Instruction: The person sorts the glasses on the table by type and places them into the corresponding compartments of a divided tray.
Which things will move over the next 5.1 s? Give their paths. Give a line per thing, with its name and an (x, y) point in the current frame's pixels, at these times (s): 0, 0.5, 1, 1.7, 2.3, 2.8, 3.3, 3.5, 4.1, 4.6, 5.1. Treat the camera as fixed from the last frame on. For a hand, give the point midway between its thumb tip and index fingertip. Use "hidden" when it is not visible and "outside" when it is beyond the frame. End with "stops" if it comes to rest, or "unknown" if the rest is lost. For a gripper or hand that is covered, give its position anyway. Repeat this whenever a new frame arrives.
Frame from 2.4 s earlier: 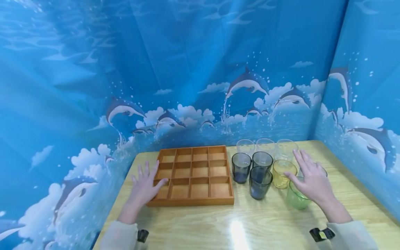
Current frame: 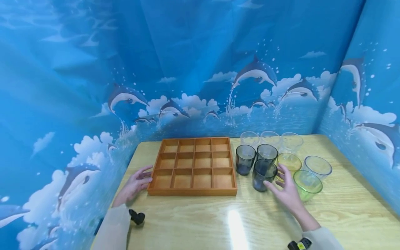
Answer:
dark gray glass: (264, 176) (264, 175) (264, 175) (261, 179) (257, 173) (247, 168) (236, 161) (230, 158) (215, 148) (204, 145) (197, 141)
right hand: (271, 173) (267, 172) (265, 172) (261, 177) (258, 172) (248, 167) (236, 159) (231, 155) (217, 145) (205, 142) (197, 138)

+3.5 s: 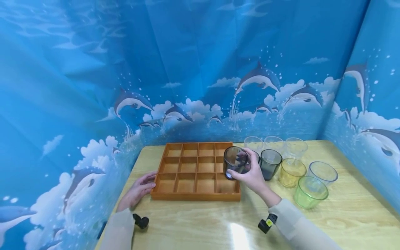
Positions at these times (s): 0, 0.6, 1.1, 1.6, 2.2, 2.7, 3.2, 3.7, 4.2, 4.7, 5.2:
dark gray glass: (234, 162) (219, 152) (208, 149) (200, 145) (195, 140) (193, 139) (192, 142) (191, 143) stops
right hand: (235, 160) (221, 149) (209, 146) (201, 142) (196, 136) (193, 134) (191, 137) (191, 140) (191, 143) (191, 141) (193, 140)

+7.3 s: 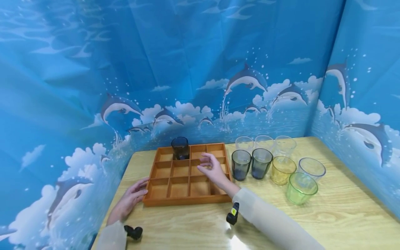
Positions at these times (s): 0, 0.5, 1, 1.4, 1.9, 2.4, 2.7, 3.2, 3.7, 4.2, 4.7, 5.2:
right hand: (199, 160) (207, 164) (217, 168) (226, 171) (238, 172) (247, 168) (247, 166) (244, 164) (241, 161) (240, 157) (238, 153) (238, 154)

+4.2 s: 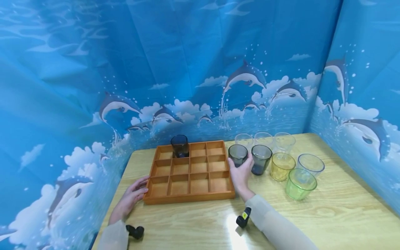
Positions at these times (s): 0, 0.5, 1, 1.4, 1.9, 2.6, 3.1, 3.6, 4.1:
dark gray glass: (238, 158) (237, 156) (237, 156) (236, 152) (235, 150) (226, 147) (215, 142) (207, 141) (201, 140)
right hand: (239, 155) (238, 151) (237, 151) (237, 147) (236, 144) (226, 139) (217, 135) (208, 133) (200, 132)

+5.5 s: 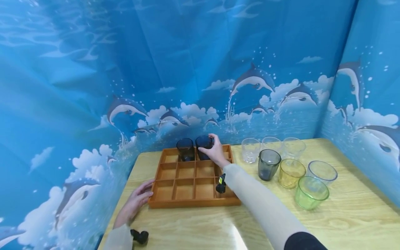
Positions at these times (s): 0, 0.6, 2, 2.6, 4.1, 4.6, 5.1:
right hand: (204, 140) (205, 143) (212, 152) (221, 157) (256, 168) (271, 167) (274, 162)

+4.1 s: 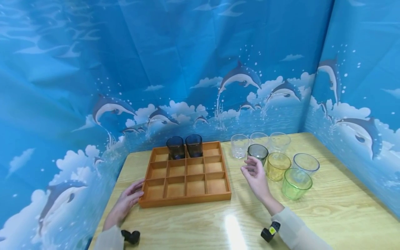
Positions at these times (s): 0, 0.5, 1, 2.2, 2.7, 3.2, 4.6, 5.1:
dark gray glass: (258, 156) (258, 156) (258, 156) (251, 157) (251, 157) (250, 156) (244, 154) (234, 151)
right hand: (244, 163) (259, 160) (262, 156) (254, 151) (252, 151) (251, 150) (244, 147) (235, 144)

